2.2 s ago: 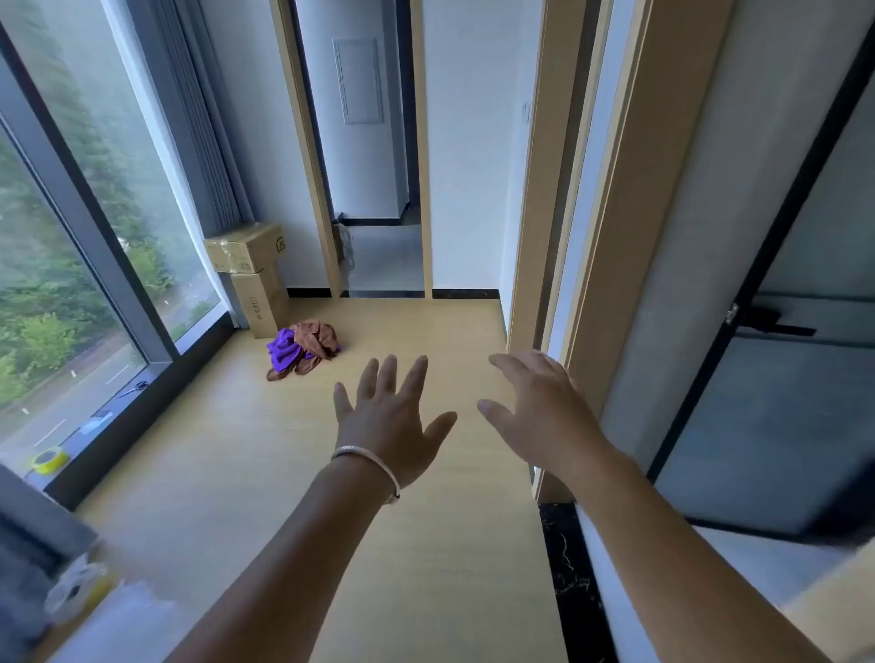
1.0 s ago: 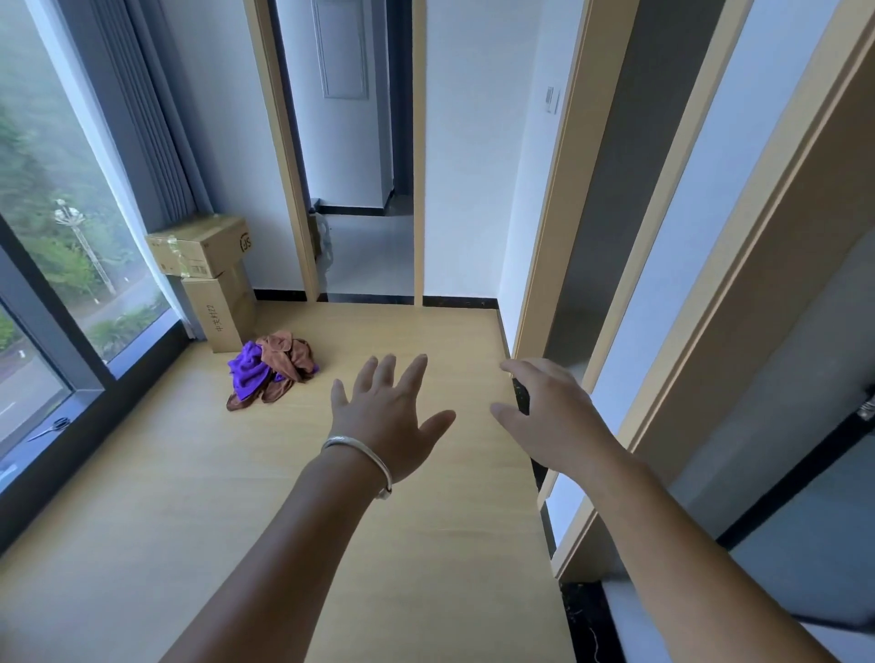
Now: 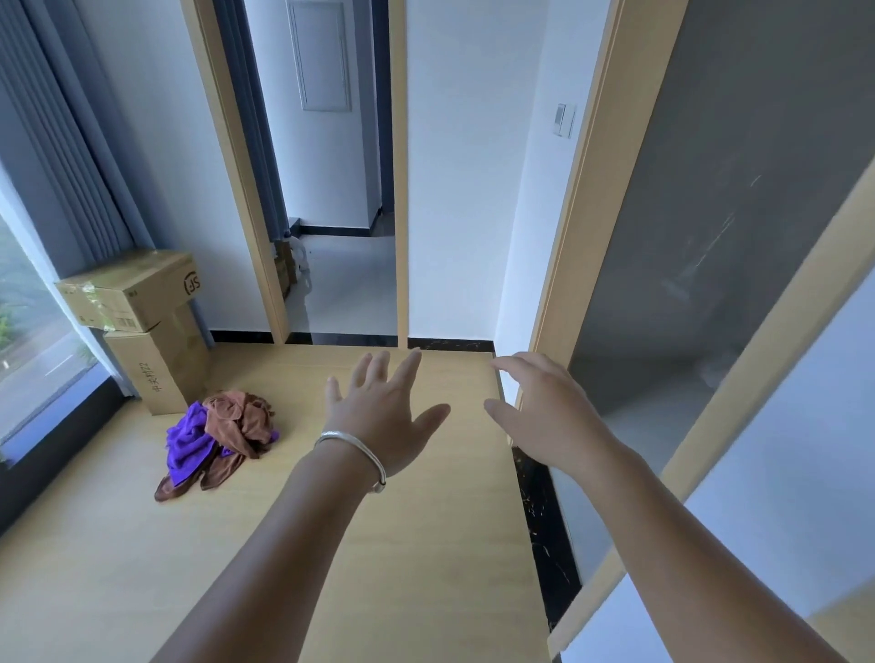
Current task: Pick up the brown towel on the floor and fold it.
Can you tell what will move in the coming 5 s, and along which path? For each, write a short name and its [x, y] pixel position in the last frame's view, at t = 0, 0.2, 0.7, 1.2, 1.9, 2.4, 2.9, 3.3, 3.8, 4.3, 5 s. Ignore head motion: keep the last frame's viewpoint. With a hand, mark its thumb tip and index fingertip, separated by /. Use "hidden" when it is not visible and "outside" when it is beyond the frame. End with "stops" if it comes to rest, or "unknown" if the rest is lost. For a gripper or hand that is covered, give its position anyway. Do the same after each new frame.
left hand: [446, 400]/[416, 342] [420, 328]/[397, 284] [409, 275]/[393, 245] [442, 223]/[426, 200] [435, 188]/[423, 173] [375, 186]/[360, 175] [301, 194]/[277, 187] [259, 229]/[233, 230] [222, 291]/[202, 295] [238, 373]/[229, 378] [227, 386]/[223, 390]
right hand: [487, 394]/[491, 355] [460, 329]/[465, 300] [444, 280]/[450, 261] [466, 224]/[467, 212] [455, 191]/[457, 183] [390, 187]/[388, 180] [313, 188]/[300, 181] [271, 223]/[252, 218] [232, 284]/[216, 285] [244, 363]/[230, 367] [239, 390]/[229, 389]

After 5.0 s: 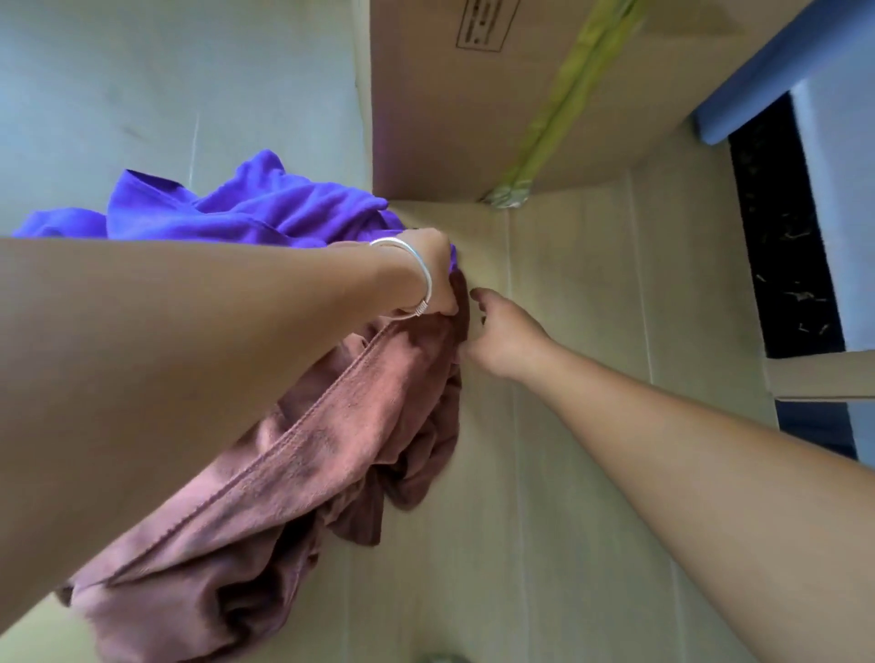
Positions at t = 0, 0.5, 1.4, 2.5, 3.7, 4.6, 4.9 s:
brown towel: [342, 431] [69, 393] hidden outside hidden hidden hidden
right hand: [446, 351]/[463, 295] [189, 377]/[132, 300] unknown

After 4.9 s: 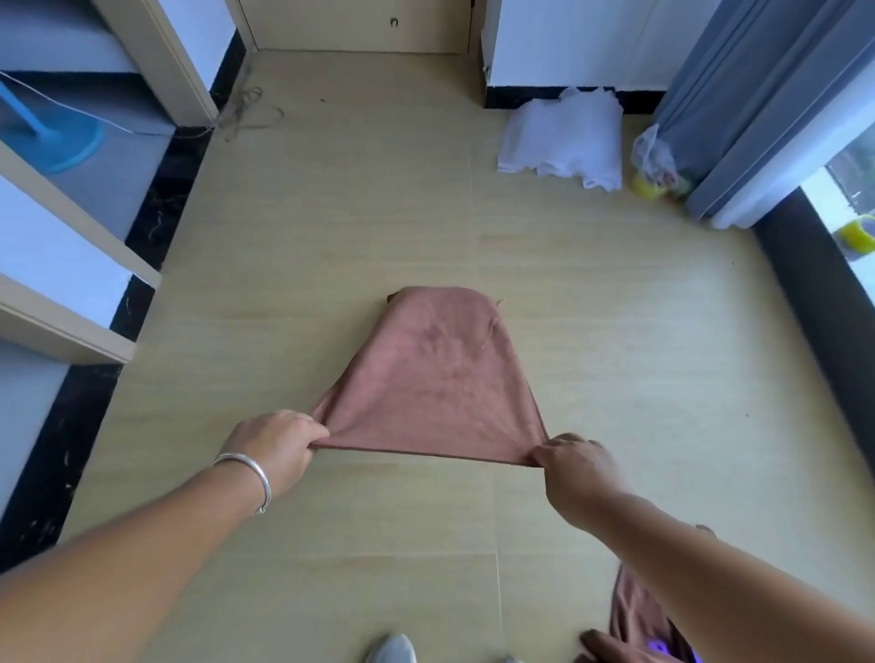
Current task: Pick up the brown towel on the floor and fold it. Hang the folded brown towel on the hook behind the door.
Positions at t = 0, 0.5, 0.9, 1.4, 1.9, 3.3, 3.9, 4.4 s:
brown towel: [435, 380] [429, 517] [426, 533] [426, 523] [425, 522] outside hidden hidden
left hand: [302, 439]/[322, 432] [339, 603]/[336, 609] [342, 496]/[350, 493] [385, 592]/[388, 563] [363, 601]/[378, 592] unknown
right hand: [557, 463]/[527, 456] [550, 626]/[523, 619] [510, 500]/[506, 499] [473, 572]/[467, 550] [487, 604]/[479, 584] unknown

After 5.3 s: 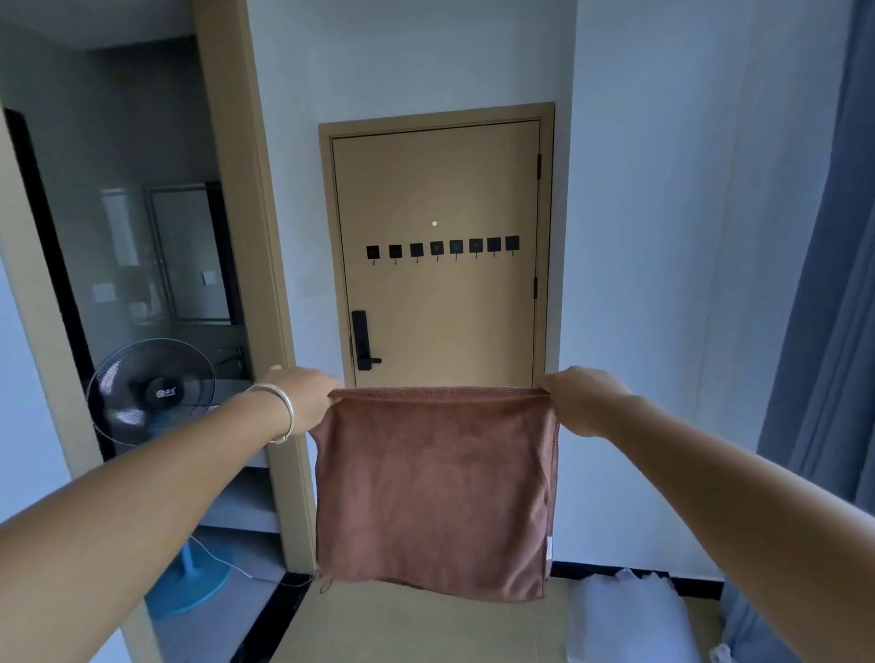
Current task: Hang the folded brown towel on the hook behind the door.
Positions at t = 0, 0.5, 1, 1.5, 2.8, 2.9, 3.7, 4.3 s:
brown towel: [437, 489] [428, 444] [385, 389] [375, 369] [366, 326] [363, 320] [369, 300] [375, 292]
left hand: [326, 385]/[324, 406] [342, 363]/[340, 376] [313, 338]/[312, 348] [317, 324]/[313, 332] [325, 294]/[329, 296] [323, 293]/[328, 295] [345, 275]/[350, 272] [363, 263]/[357, 265]
right hand: [563, 387]/[546, 396] [518, 358]/[507, 366] [449, 328]/[440, 334] [424, 312]/[417, 318] [398, 284]/[389, 281] [396, 284]/[390, 288] [395, 265]/[388, 264] [387, 260]/[383, 256]

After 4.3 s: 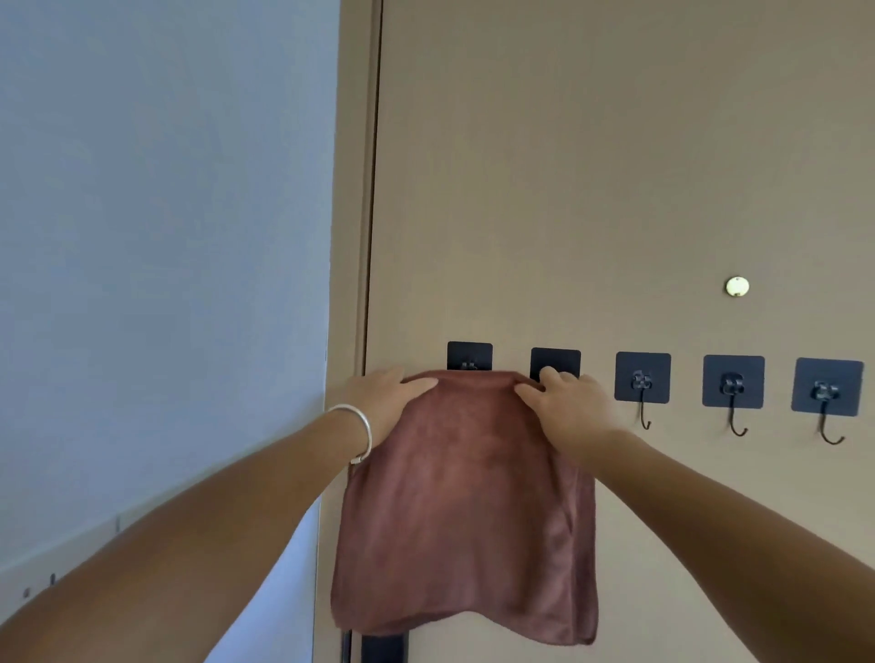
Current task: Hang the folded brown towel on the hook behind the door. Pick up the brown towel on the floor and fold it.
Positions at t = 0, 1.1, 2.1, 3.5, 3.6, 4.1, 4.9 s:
brown towel: [468, 503] [443, 542] hidden hidden hidden hidden hidden
left hand: [447, 406]/[418, 404] [461, 401]/[487, 379] unknown
right hand: [538, 400]/[518, 379] [585, 459]/[575, 457] unknown

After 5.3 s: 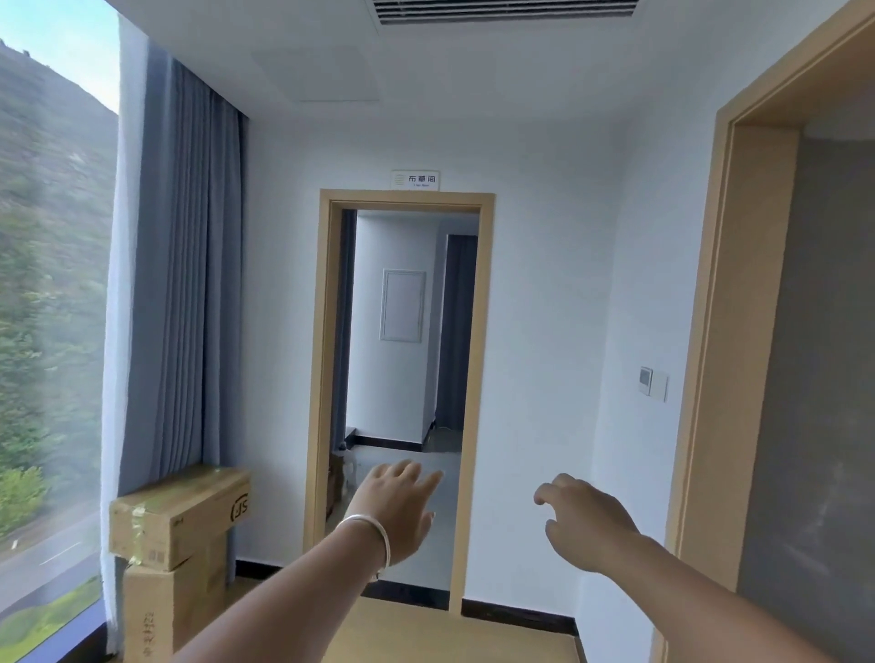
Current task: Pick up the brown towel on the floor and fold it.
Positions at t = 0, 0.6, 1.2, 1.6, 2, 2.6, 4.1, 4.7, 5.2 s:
left hand: [435, 511]/[439, 466] [465, 445]/[463, 414] [525, 458]/[517, 434] [532, 453]/[521, 435] [502, 434]/[492, 421] [411, 424]/[399, 415] [269, 579]/[246, 591] outside outside
right hand: [556, 511]/[534, 490] [527, 447]/[534, 428] [567, 464]/[568, 452] [571, 464]/[569, 455] [538, 440]/[537, 432] [438, 419]/[433, 413] [279, 542]/[260, 548] outside outside

